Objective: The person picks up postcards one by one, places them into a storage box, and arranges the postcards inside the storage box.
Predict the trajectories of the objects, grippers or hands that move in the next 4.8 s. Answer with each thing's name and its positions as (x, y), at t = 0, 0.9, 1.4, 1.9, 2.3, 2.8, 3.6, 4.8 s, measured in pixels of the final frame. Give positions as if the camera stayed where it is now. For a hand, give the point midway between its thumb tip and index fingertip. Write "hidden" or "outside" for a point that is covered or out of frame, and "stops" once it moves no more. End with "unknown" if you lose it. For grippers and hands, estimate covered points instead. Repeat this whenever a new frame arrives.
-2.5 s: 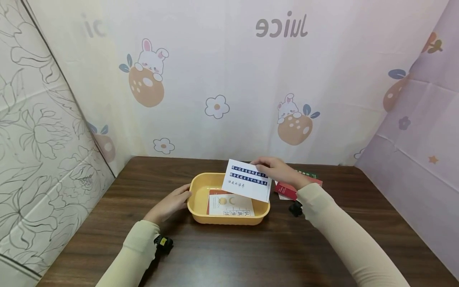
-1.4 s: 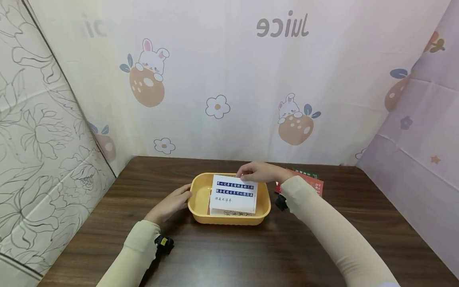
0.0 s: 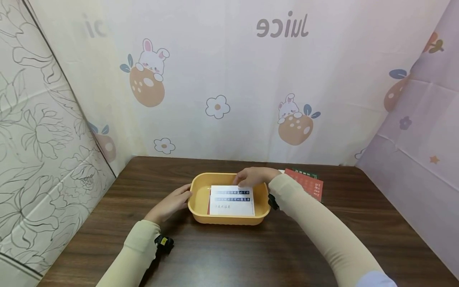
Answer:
right hand: (243, 187) (250, 175) (269, 171) (284, 174) (298, 176) (310, 181) (313, 184) (318, 175)

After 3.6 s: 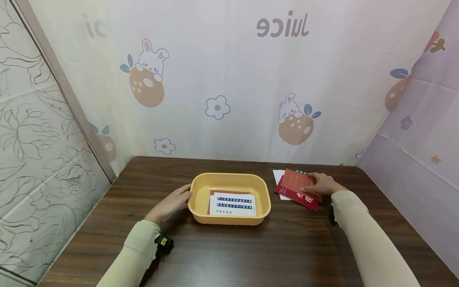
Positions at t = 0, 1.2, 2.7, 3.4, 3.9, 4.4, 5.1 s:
salmon-red patterned postcard: (301, 184) (304, 184) (299, 177) (287, 174) (274, 180) (264, 182) (241, 184)
right hand: (314, 184) (319, 175) (313, 166) (298, 165) (285, 167) (275, 169) (251, 171)

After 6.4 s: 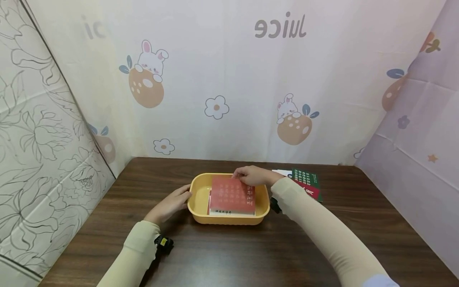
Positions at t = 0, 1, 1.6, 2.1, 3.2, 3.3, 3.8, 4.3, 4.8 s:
crimson postcard with large white characters: (307, 190) (307, 190) (307, 190) (307, 190) (307, 190) (307, 190) (307, 190) (297, 193) (297, 192)
right hand: (242, 182) (242, 185) (243, 182) (248, 180) (286, 176) (289, 177) (302, 184) (304, 188) (308, 189)

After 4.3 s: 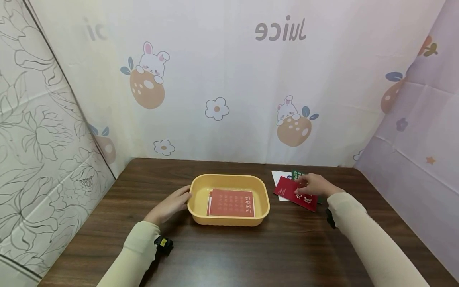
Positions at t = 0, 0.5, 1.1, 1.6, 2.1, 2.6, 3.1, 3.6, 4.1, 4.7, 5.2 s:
crimson postcard with large white characters: (296, 194) (298, 194) (297, 193) (296, 190) (295, 189) (294, 183) (290, 180) (278, 178) (263, 178) (245, 183) (236, 189)
right hand: (304, 189) (307, 191) (306, 189) (306, 180) (306, 177) (305, 173) (300, 169) (288, 168) (273, 168) (257, 171) (248, 177)

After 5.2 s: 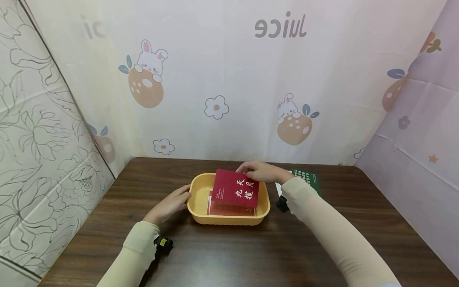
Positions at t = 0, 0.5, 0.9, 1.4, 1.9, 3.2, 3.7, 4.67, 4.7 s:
crimson postcard with large white characters: (235, 188) (232, 193) (230, 198) (230, 199) (228, 202) stops
right hand: (248, 176) (243, 180) (240, 185) (239, 187) (241, 184) (279, 172) (294, 174) (323, 183) (323, 183)

